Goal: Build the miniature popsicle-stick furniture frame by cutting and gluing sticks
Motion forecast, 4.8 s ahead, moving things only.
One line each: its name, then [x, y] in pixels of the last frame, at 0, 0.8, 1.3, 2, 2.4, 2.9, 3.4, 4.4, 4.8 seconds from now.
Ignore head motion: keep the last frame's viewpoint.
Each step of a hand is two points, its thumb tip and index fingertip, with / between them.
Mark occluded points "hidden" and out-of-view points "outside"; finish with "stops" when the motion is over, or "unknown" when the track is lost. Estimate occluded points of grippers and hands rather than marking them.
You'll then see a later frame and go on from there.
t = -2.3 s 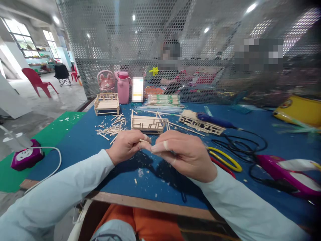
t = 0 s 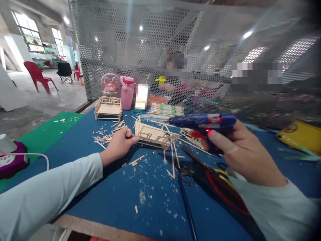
blue hot glue gun: [207, 123] [183, 133] [181, 133] [192, 135] [185, 137] [191, 138] [185, 138] [186, 135] [185, 135]
left hand: [136, 139]/[127, 138] [140, 139]/[127, 140] [140, 139]/[127, 141] [144, 142]/[126, 145] [142, 141]/[129, 147] [146, 140]/[127, 147] [141, 139]/[126, 147] stops
right hand: [202, 128]/[200, 122] [187, 140]/[185, 134] [184, 140]/[184, 134] [195, 141]/[194, 129] [190, 144]/[188, 128] [193, 145]/[189, 131] [187, 144]/[184, 131] [187, 142]/[186, 130] [186, 143]/[183, 130]

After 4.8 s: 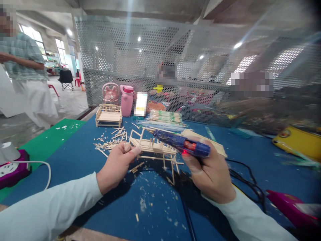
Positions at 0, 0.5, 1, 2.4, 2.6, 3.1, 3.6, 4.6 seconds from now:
blue hot glue gun: [183, 143] [214, 121] [198, 137] [206, 141] stops
left hand: [142, 148]/[126, 155] [141, 150]/[127, 151] [132, 150]/[126, 148] [136, 153]/[138, 137] [137, 151]/[140, 142] [139, 152]/[140, 145] [138, 151]/[141, 137] [143, 145]/[142, 133]
right hand: [183, 151]/[180, 138] [209, 130]/[214, 116] [201, 136]/[201, 127] [151, 147]/[148, 149] [150, 147]/[147, 149] [149, 148]/[148, 153] [148, 147]/[147, 150] [147, 147]/[145, 146]

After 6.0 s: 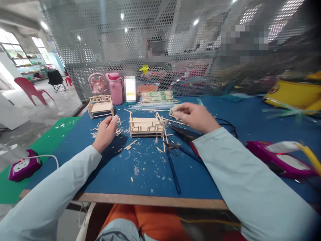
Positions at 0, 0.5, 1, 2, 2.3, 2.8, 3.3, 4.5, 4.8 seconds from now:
scissors with red and yellow handles: [190, 139] [190, 139] [190, 139] [190, 139] [190, 139] [190, 139] [190, 139] [195, 144] [195, 141]
left hand: [117, 119]/[116, 126] [130, 131]/[130, 134] [126, 131]/[124, 130] [152, 193]/[134, 194] [143, 167]/[153, 170] [140, 142]/[141, 142] [138, 143]/[140, 138] [141, 151]/[148, 153] [148, 159]/[133, 166]
right hand: [172, 114]/[173, 115] [161, 126]/[161, 128] [168, 124]/[168, 120] [158, 141]/[156, 143] [155, 141]/[152, 142] [159, 138]/[154, 138] [156, 141]/[151, 140] [199, 147]/[199, 144] [203, 145]/[195, 141]

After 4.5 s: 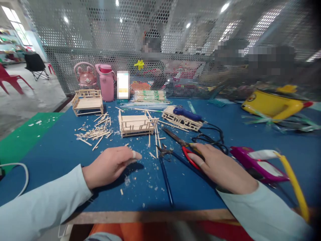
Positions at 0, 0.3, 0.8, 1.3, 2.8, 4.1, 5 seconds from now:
scissors with red and yellow handles: [187, 148] [187, 146] [184, 146] [180, 147] [180, 147] [180, 147] [187, 145]
short wooden stick piece: hidden hidden hidden [129, 133] [129, 123] [135, 154] [134, 149]
left hand: [133, 159]/[140, 160] [140, 169]/[123, 175] [108, 122]/[112, 132] [128, 138]/[131, 140] [124, 136]/[120, 122] [139, 160]/[139, 167] [142, 159]/[140, 154]
right hand: [190, 152]/[190, 147] [194, 150]/[186, 144] [157, 134]/[157, 139] [124, 140]/[129, 137] [130, 120]/[133, 124] [138, 156]/[134, 153] [196, 154]/[192, 149]

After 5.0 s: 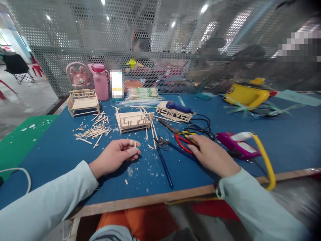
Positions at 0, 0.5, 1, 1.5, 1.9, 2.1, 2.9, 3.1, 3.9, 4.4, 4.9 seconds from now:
scissors with red and yellow handles: [181, 136] [193, 143] [162, 120] [154, 134] [161, 127] [154, 134] [146, 139] [146, 139] [147, 142] [149, 143] [147, 140]
short wooden stick piece: [135, 143] [134, 140] [144, 125] [141, 136] [140, 133] [130, 124] hidden hidden hidden hidden hidden
left hand: [143, 150]/[140, 147] [139, 142]/[137, 144] [148, 126]/[145, 128] [147, 137]/[145, 143] [143, 135]/[141, 130] [136, 124]/[136, 125] [134, 134]/[132, 137] [135, 134]/[134, 138] [135, 134]/[138, 142] [136, 135]/[136, 148] [134, 138]/[137, 145]
right hand: [188, 143]/[185, 139] [196, 153]/[189, 141] [144, 126]/[145, 118] [145, 139]/[143, 136] [148, 132]/[147, 125] [145, 141]/[141, 133] [133, 155]/[137, 136] [134, 153]/[138, 134] [140, 150]/[136, 137] [151, 149]/[141, 143] [148, 148]/[138, 137]

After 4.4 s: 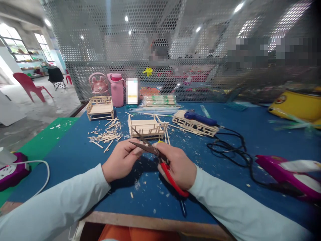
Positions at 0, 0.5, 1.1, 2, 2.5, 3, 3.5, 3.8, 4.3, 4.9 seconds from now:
scissors with red and yellow handles: [160, 157] [158, 153] [163, 149] [159, 153] [159, 154] [159, 153] [159, 153] [158, 154] [168, 144] [169, 144]
short wooden stick piece: hidden hidden [146, 142] hidden hidden hidden hidden hidden [148, 143] [147, 150]
left hand: [145, 146]/[144, 160] [143, 148]/[147, 156] [151, 143]/[153, 151] [144, 144]/[146, 151] [148, 145]/[150, 152] [151, 146]/[148, 154] [148, 147]/[146, 156] [146, 147]/[148, 156] [148, 144]/[150, 149] [152, 153]/[152, 151]
right hand: [162, 163]/[151, 155] [159, 161]/[149, 148] [160, 153]/[156, 149] [145, 169]/[147, 145] [145, 179]/[145, 144] [146, 179]/[146, 141] [144, 178]/[145, 141] [148, 162]/[146, 145] [157, 146]/[156, 144] [155, 149]/[154, 142]

